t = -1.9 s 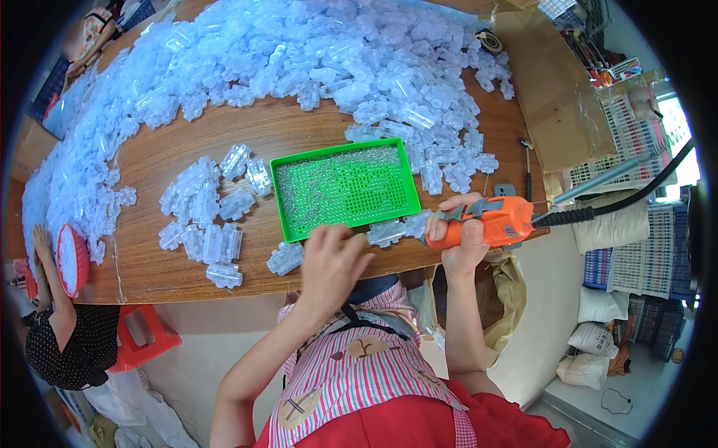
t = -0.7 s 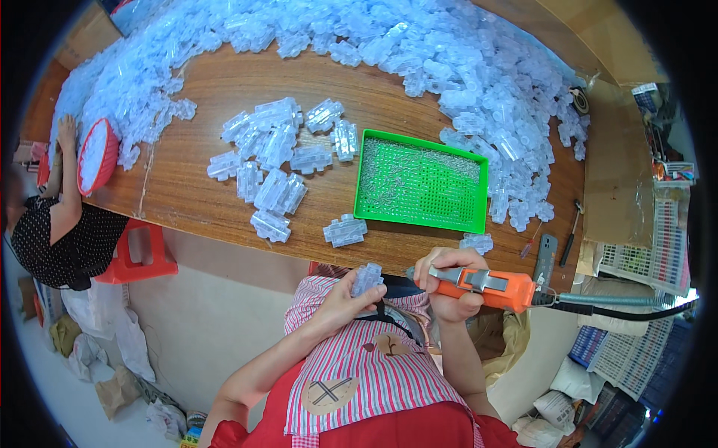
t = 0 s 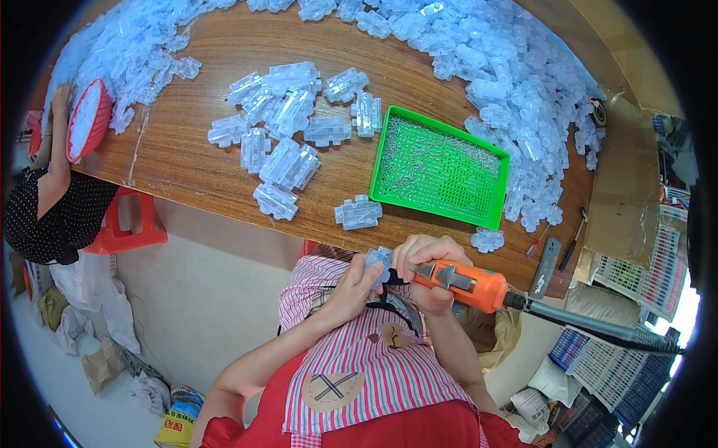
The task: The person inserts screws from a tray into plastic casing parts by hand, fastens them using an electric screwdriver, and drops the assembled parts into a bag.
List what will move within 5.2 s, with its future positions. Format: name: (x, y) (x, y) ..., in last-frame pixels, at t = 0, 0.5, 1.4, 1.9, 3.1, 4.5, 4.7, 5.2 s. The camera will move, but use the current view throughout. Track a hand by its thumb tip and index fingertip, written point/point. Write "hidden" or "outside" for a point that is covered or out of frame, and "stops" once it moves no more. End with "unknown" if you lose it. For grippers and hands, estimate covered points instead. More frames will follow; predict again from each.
orange electric screwdriver: (462, 282) (450, 285) (457, 286) (440, 292) (441, 286) (587, 115) stops
clear plastic casing part: (379, 265) (379, 263) (376, 261) (376, 262) (371, 262) (421, 266) (426, 266) (481, 321)
left hand: (377, 265)/(377, 265) (378, 265)/(377, 266) (382, 265)/(377, 259) (383, 269)/(378, 258) (376, 264)/(361, 260) (404, 278)/(399, 238) (408, 279)/(402, 240) (346, 233)/(343, 180)
right hand: (435, 293)/(414, 256) (424, 305)/(404, 249) (443, 308)/(411, 257) (426, 310)/(403, 260) (425, 311)/(406, 262) (481, 244)/(509, 214) (439, 278)/(445, 234) (474, 328)/(485, 319)

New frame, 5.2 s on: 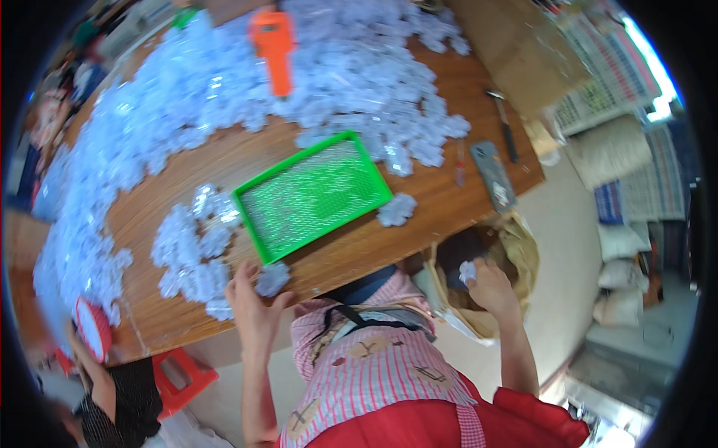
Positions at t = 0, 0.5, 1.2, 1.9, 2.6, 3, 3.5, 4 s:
orange electric screwdriver: (274, 47) (274, 47) (274, 47) (274, 47) (263, 157) (254, 311) (265, 323) (258, 333)
clear plastic casing part: (271, 279) (370, 294) hidden hidden hidden hidden hidden hidden
clear plastic casing part: (396, 209) (396, 209) (396, 209) (326, 302) (343, 298) (347, 298) stops
left hand: (285, 295)/(248, 265) (376, 311)/(370, 267) (335, 309)/(323, 277) (297, 288)/(336, 286) (318, 296)/(346, 287) (319, 296)/(344, 288) (319, 295)/(337, 290) (319, 293)/(338, 288)
right hand: (468, 281)/(475, 265) (375, 291)/(368, 277) (382, 230)/(422, 187) (332, 289)/(334, 205) (293, 141)/(291, 127) (332, 308)/(305, 277) (326, 320)/(309, 292) (312, 331)/(299, 294)

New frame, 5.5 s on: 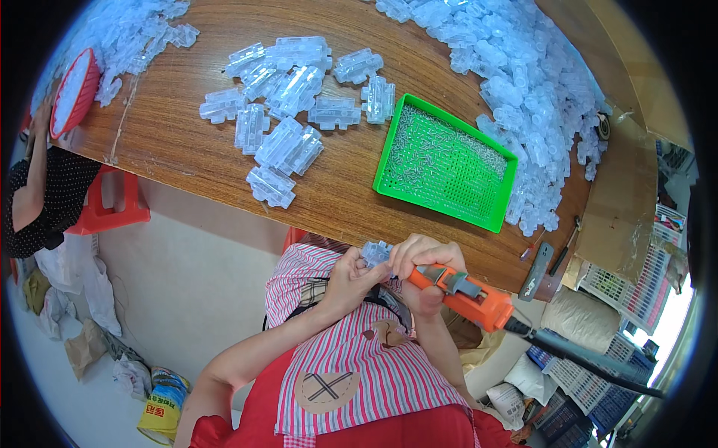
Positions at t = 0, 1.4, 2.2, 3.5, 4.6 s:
orange electric screwdriver: (464, 293) (473, 297) (555, 211) (617, 120) (617, 120)
clear plastic casing part: (376, 254) (376, 256) (394, 260) (506, 298) (499, 290)
left hand: (384, 264)/(378, 257) (383, 263)/(365, 256) (392, 272)/(388, 245) (488, 303)/(501, 277) (483, 298)/(497, 262)
right hand: (431, 303)/(421, 256) (442, 301)/(429, 256) (502, 197)/(523, 169) (503, 315)/(523, 290) (494, 317)/(518, 288)

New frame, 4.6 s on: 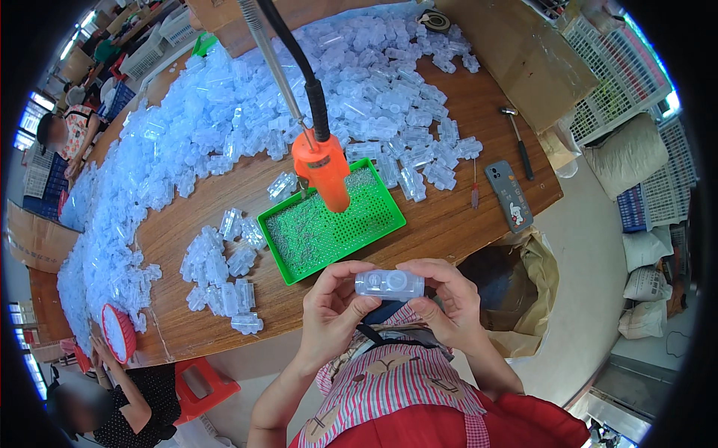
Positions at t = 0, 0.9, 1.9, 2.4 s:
clear plastic casing part: (389, 283) (391, 287) (394, 274) (499, 287)
left hand: (378, 301)/(366, 267) (382, 301)/(367, 259) (390, 301)/(370, 251) (266, 192)/(255, 175)
right hand: (409, 305)/(413, 263) (414, 299)/(407, 256) (418, 277)/(403, 259) (506, 304)/(497, 301)

